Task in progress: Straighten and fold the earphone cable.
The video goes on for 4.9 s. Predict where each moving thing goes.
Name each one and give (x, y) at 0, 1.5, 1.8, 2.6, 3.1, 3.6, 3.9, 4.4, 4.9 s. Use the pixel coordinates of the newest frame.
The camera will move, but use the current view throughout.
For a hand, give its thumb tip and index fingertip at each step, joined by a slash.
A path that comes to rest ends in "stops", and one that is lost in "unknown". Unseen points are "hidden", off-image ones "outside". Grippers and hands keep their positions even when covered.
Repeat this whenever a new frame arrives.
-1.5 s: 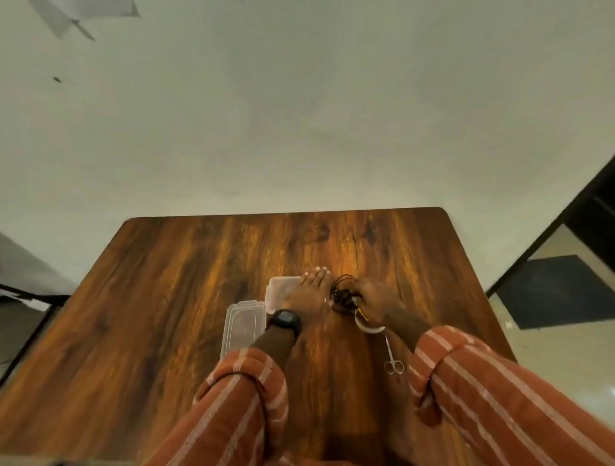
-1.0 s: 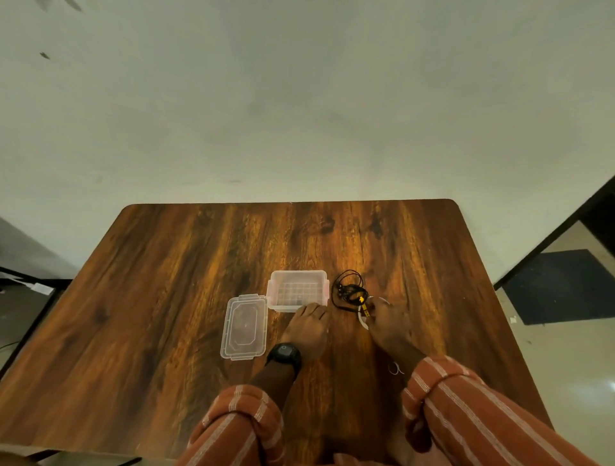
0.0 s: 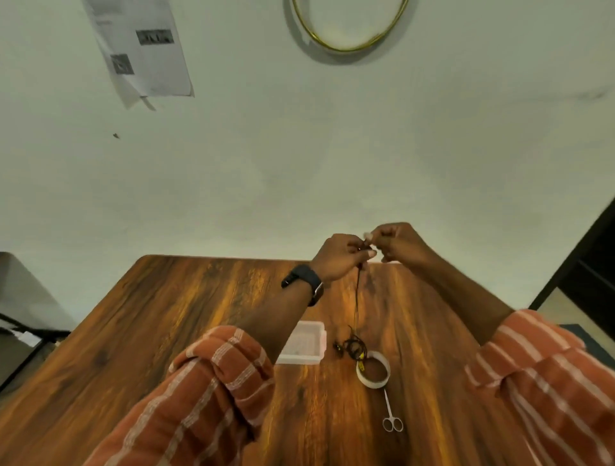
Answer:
black earphones with yellow tag: (357, 312) (383, 215) (369, 239) (350, 218) (312, 204) (342, 188) (299, 217) (319, 224) (277, 225)
left hand: (373, 249)/(368, 251) (315, 43)/(347, 30) (306, 83)/(298, 33) (303, 151)/(305, 162) (245, 108)/(274, 109) (308, 210)/(334, 223) (256, 146)/(282, 152) (306, 220)/(329, 228) (269, 159)/(272, 153)
right hand: (367, 231)/(369, 242) (378, 130)/(364, 148) (348, 178)/(335, 192) (331, 178)/(323, 186) (323, 227)/(316, 233) (372, 146)/(363, 166) (317, 239)/(304, 254) (334, 189)/(329, 205) (308, 270)/(297, 267)

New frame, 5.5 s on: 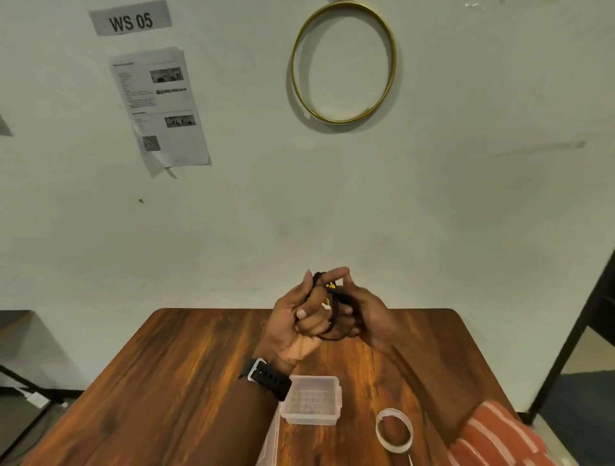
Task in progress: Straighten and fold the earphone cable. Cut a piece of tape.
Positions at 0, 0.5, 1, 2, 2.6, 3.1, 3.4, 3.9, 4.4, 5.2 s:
black earphones with yellow tag: (331, 303) (325, 317) (327, 333) (322, 340) (331, 440) (329, 448) (329, 448) (337, 442) (340, 452) (340, 452)
roll of white tape: (394, 429) (394, 429) (394, 429) (394, 429) (394, 429) (394, 429) (394, 429) (387, 419) (334, 387) (332, 394)
left hand: (317, 275)/(353, 274) (310, 298)/(311, 314) (323, 304)/(333, 319) (315, 303)/(306, 323) (322, 428)/(334, 429) (322, 450)/(325, 445) (319, 454)/(318, 450) (328, 438)/(316, 426) (361, 408)/(339, 350) (299, 369)/(305, 369)
right hand: (336, 276)/(333, 307) (333, 305)/(341, 315) (339, 314)/(335, 318) (338, 317)/(319, 333) (350, 438)/(336, 438) (346, 451)/(341, 450) (346, 444)/(349, 443) (387, 436)/(384, 423) (339, 423)/(342, 413) (340, 401)/(338, 389)

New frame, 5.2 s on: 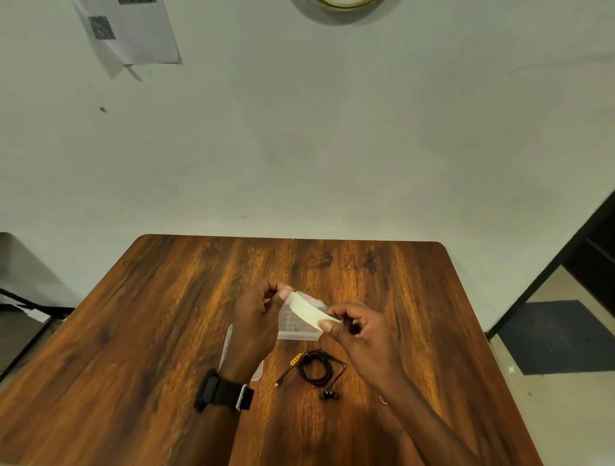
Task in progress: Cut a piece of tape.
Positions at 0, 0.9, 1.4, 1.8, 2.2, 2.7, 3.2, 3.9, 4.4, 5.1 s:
roll of white tape: (315, 315) (313, 334) (301, 344) (295, 341) (296, 342) (299, 339) (301, 326) (321, 305) (322, 302) (329, 299)
small metal scissors: (383, 399) (383, 399) (387, 379) (389, 385) (391, 390) (352, 431) (348, 405) (303, 338) (311, 321) (317, 312)
left hand: (283, 291)/(289, 292) (304, 316)/(306, 315) (289, 320)/(289, 315) (286, 317)/(285, 314) (286, 318)/(286, 314) (289, 313)/(289, 306) (288, 298)/(290, 290) (305, 272)/(303, 256) (306, 270)/(304, 251) (310, 269)/(305, 245)
right hand: (323, 322)/(322, 311) (375, 366)/(377, 361) (382, 389)/(390, 391) unknown

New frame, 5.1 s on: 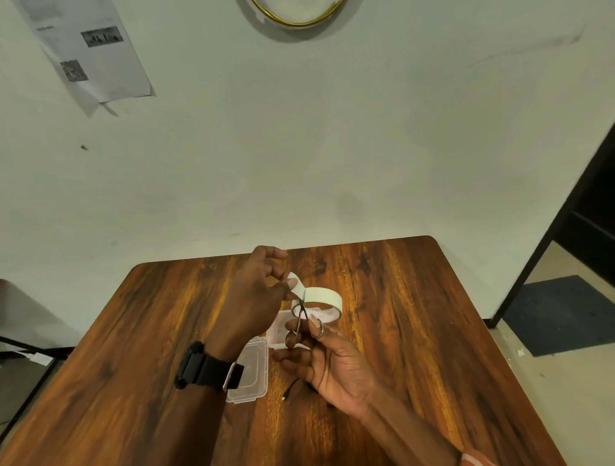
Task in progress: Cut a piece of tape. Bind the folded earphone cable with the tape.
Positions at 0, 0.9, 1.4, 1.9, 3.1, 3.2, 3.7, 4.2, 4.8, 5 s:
black earphones with yellow tag: (291, 386) (291, 386) (291, 386) (291, 386) (291, 386) (291, 386) (323, 370) (324, 357) (326, 345) (328, 345)
roll of white tape: (317, 306) (314, 330) (317, 356) (326, 356) (397, 359) stops
small metal scissors: (303, 319) (331, 370) (388, 376) (389, 389) stops
piece of white tape: hidden hidden hidden hidden (324, 342) (329, 339) (383, 377) (367, 374) (339, 343) (338, 343)
left hand: (293, 278)/(287, 256) (297, 299)/(295, 294) (304, 324)/(301, 308) (309, 325)/(309, 314) (318, 344)/(319, 340) (318, 344)/(320, 333) (313, 405)/(314, 389) (324, 374)/(326, 370) (328, 347)/(332, 352) (329, 345)/(333, 350)
right hand: (301, 325)/(281, 327) (330, 388)/(331, 384) (387, 392)/(397, 381) (334, 338)/(334, 332) (327, 347)/(324, 347) (334, 343)/(333, 343) (382, 380)/(381, 383) (363, 377)/(365, 377) (334, 346)/(333, 346) (344, 347)/(336, 346)

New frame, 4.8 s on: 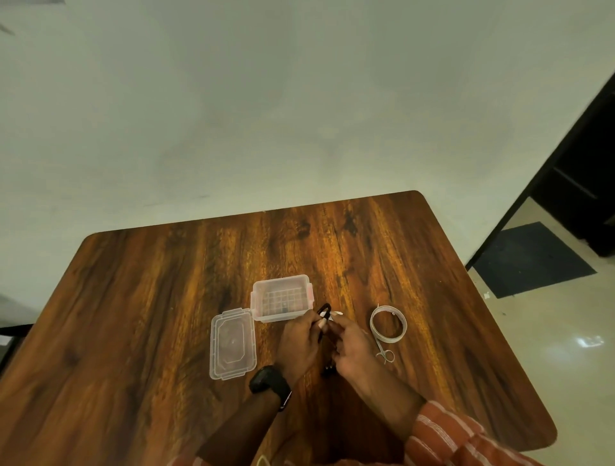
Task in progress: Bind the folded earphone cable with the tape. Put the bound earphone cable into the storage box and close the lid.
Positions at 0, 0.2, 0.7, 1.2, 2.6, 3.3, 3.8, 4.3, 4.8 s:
black earphones with yellow tag: (325, 327) (326, 327) (326, 346) (331, 349) (311, 308) (269, 257) (290, 298) (297, 301) (296, 314)
piece of white tape: (332, 315) (332, 316) (333, 322) (332, 317) (305, 283) (265, 235) (288, 283) (289, 291) (296, 302)
left hand: (322, 321)/(326, 326) (322, 320)/(327, 324) (323, 323)/(329, 338) (331, 324)/(334, 334) (289, 288)/(301, 288) (243, 238)/(257, 239) (272, 284)/(278, 287) (274, 294)/(274, 288) (262, 343)/(245, 343)
right hand: (328, 319)/(326, 319) (338, 320)/(330, 319) (334, 327)/(340, 313) (336, 323)/(340, 322) (311, 353)/(310, 347) (288, 270)/(282, 278) (303, 285)/(293, 287) (306, 284)/(301, 279) (312, 307)/(313, 301)

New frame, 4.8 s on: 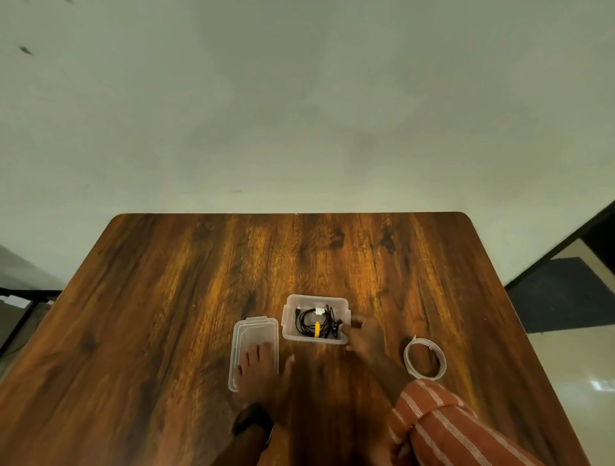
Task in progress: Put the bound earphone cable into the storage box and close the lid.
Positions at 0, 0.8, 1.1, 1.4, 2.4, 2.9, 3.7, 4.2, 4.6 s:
roll of white tape: (425, 358) (425, 358) (425, 358) (425, 358) (425, 358) (423, 356) (311, 327) stops
clear plastic lid: (255, 353) (322, 284) (331, 305) (325, 327) stops
left hand: (288, 362)/(269, 357) (286, 277)/(293, 286) (303, 297)/(300, 291) (298, 322)/(295, 316) (292, 330)/(289, 341) (280, 325)/(288, 345) (262, 325)/(283, 332) (276, 318)/(289, 330) unknown
right hand: (345, 329)/(345, 323) (354, 303)/(355, 285) (366, 327)/(367, 334) (355, 341)/(361, 348) (351, 339)/(354, 334) (411, 373)/(422, 355) (319, 352)/(309, 334) (418, 404)/(428, 394) (418, 399)/(419, 402)

